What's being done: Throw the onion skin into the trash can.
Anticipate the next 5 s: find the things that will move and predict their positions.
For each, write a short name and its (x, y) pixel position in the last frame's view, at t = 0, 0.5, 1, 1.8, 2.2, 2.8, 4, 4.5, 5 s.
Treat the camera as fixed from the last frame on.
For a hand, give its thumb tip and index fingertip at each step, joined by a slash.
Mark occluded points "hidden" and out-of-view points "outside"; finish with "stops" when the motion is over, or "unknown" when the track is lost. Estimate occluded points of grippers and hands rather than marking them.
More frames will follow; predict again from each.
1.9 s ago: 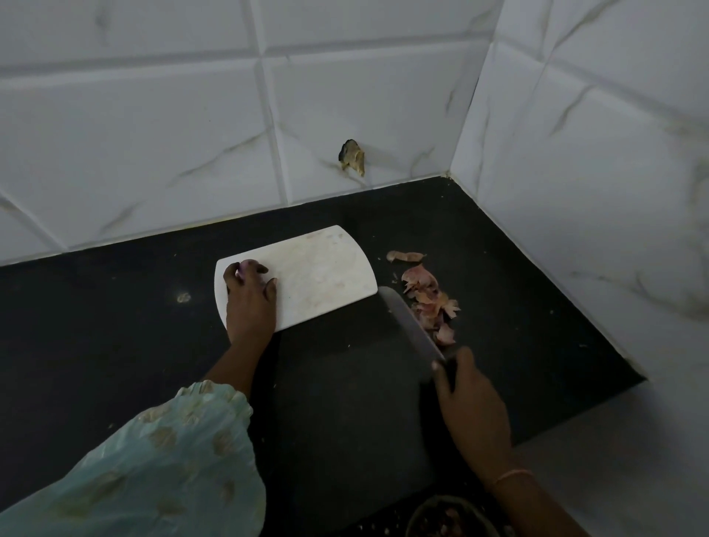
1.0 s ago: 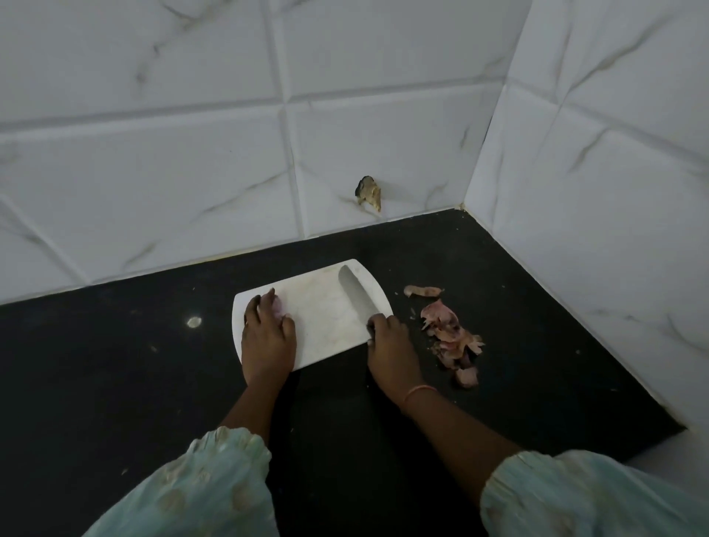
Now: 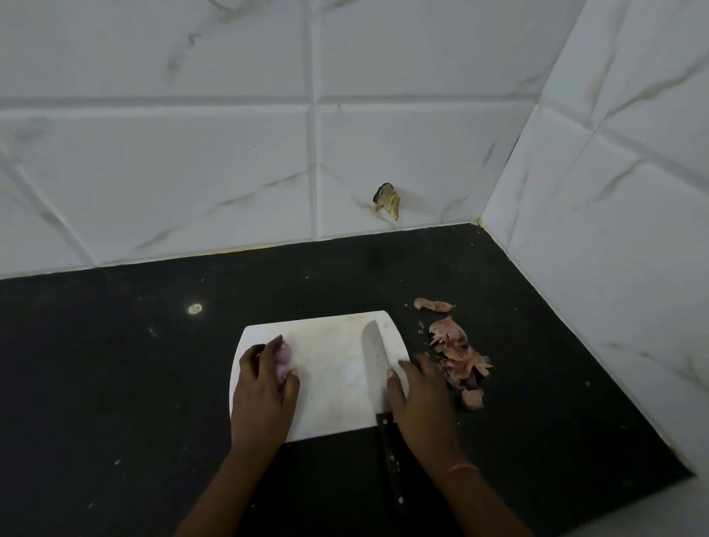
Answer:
peeled red onion: (281, 353) (291, 348) (300, 344) (298, 347) (293, 351) stops
peeled red onion: (282, 374) hidden hidden hidden (302, 378) stops
pile of onion skins: (459, 357) (459, 357) (459, 357) (459, 357) (460, 349) (480, 351) outside outside outside
left hand: (294, 374)/(280, 341) (336, 362)/(332, 340) (316, 349)/(296, 321) (328, 337)/(316, 316) (448, 350)/(468, 328) (465, 343)/(473, 342) outside outside outside
right hand: (395, 371)/(399, 355) (381, 342)/(398, 308) (300, 306)/(293, 290) (459, 379)/(490, 344) (459, 370)/(460, 338) (476, 361)/(475, 346) outside outside outside

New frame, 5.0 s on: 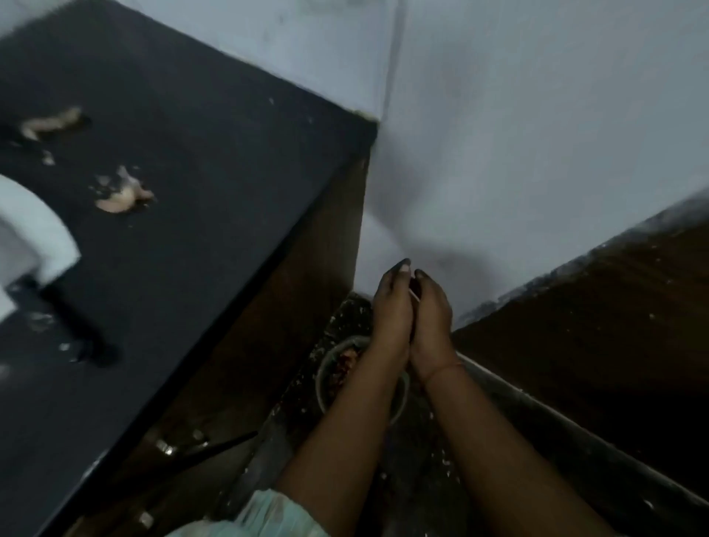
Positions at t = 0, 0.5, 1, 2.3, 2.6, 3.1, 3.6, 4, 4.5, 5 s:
strip of onion skin: (51, 123) (51, 123) (57, 118) (220, 204) (382, 300) hidden hidden hidden hidden hidden
left hand: (407, 269)/(413, 263) (94, 130)/(85, 116) (34, 152)/(15, 111) (198, 210)/(198, 203) (369, 302)/(375, 293) unknown
right hand: (412, 280)/(405, 278) (124, 247)/(184, 186) (57, 168)/(72, 105) (212, 210)/(194, 185) (380, 304)/(378, 283) (391, 369)/(388, 367) (397, 367)/(400, 361) (398, 323)/(416, 303) (197, 217)/(217, 177) (45, 183)/(85, 157)

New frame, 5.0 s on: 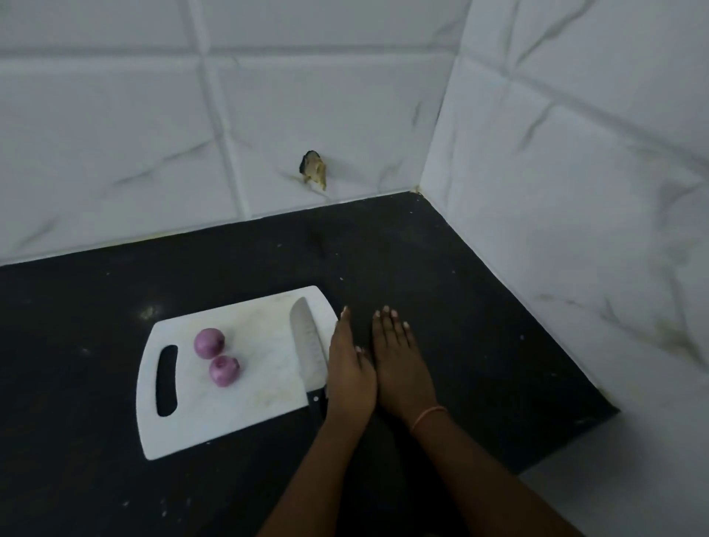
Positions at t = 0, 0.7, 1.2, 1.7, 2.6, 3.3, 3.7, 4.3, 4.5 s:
black-handled kitchen knife: (315, 384) (315, 384) (315, 384) (315, 384) (315, 384) (306, 373) (291, 328) (293, 345) (293, 345)
peeled red onion: (209, 343) (209, 343) (209, 343) hidden hidden (201, 339) (202, 324) (198, 330) (195, 333)
peeled red onion: (225, 370) (225, 370) (225, 370) (225, 370) (225, 370) (225, 370) (225, 370) (209, 378) (211, 381)
left hand: (356, 351)/(343, 309) (380, 384)/(385, 348) outside/(528, 522) outside outside (211, 347)/(206, 322) (194, 336)/(192, 309) (200, 341)/(189, 315) (202, 339)/(194, 326)
right hand: (366, 339)/(380, 314) (414, 439)/(418, 427) outside outside outside (289, 392)/(296, 357) (286, 357)/(276, 322) (199, 375)/(209, 361) (197, 398)/(203, 375)

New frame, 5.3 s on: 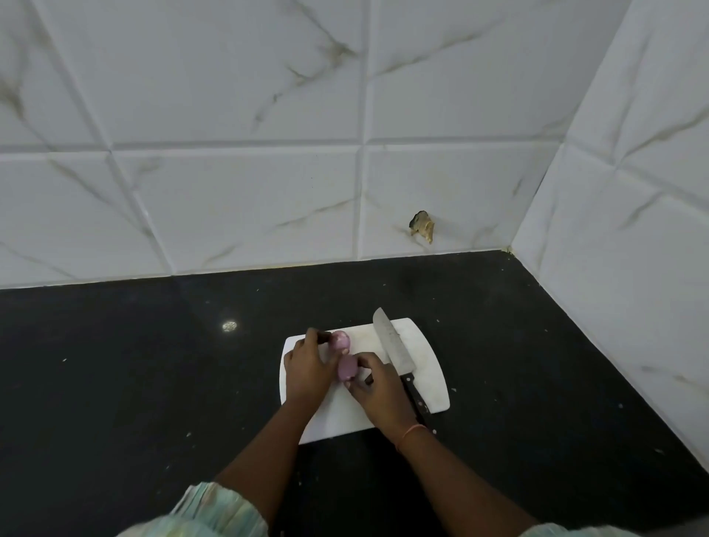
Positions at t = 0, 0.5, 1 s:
black-handled kitchen knife: (404, 369) (396, 350) (391, 348)
left hand: (343, 348)/(330, 342) (343, 349)/(334, 327) (342, 349)/(334, 334)
right hand: (345, 379)/(348, 364) (391, 371)/(386, 344) (384, 367)/(383, 340)

